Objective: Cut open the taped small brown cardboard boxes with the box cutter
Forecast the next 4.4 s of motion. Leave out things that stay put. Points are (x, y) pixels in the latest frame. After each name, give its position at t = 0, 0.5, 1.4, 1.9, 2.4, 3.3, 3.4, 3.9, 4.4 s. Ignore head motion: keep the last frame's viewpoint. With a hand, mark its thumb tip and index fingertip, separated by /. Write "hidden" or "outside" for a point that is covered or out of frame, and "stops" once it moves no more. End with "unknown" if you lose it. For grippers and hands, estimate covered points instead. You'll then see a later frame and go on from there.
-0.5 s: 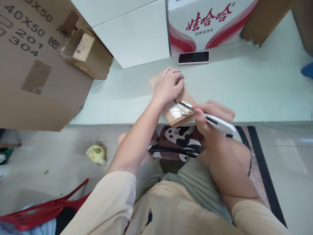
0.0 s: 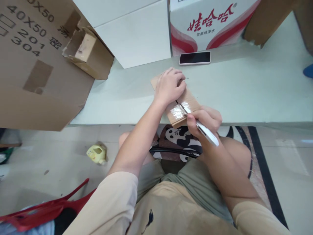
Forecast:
small taped brown cardboard box: (176, 101) (175, 100) (176, 100) (176, 100) (179, 102) (162, 108) (166, 108) (170, 100) (176, 101)
white box cutter: (201, 127) (198, 126) (208, 127) (213, 126) (253, 119) (197, 110) (196, 110) (206, 108) (221, 109)
left hand: (182, 82)/(184, 82) (182, 83)/(185, 83) (181, 83)/(185, 84) (180, 83)/(185, 83) (173, 76)/(175, 79) unknown
right hand: (188, 116)/(190, 123) (187, 113)/(194, 125) (194, 113)/(204, 127) (197, 113)/(206, 127) (253, 104)/(227, 112) (186, 105)/(191, 107) (186, 107)/(192, 107) (193, 106)/(204, 103) (217, 102)/(208, 102)

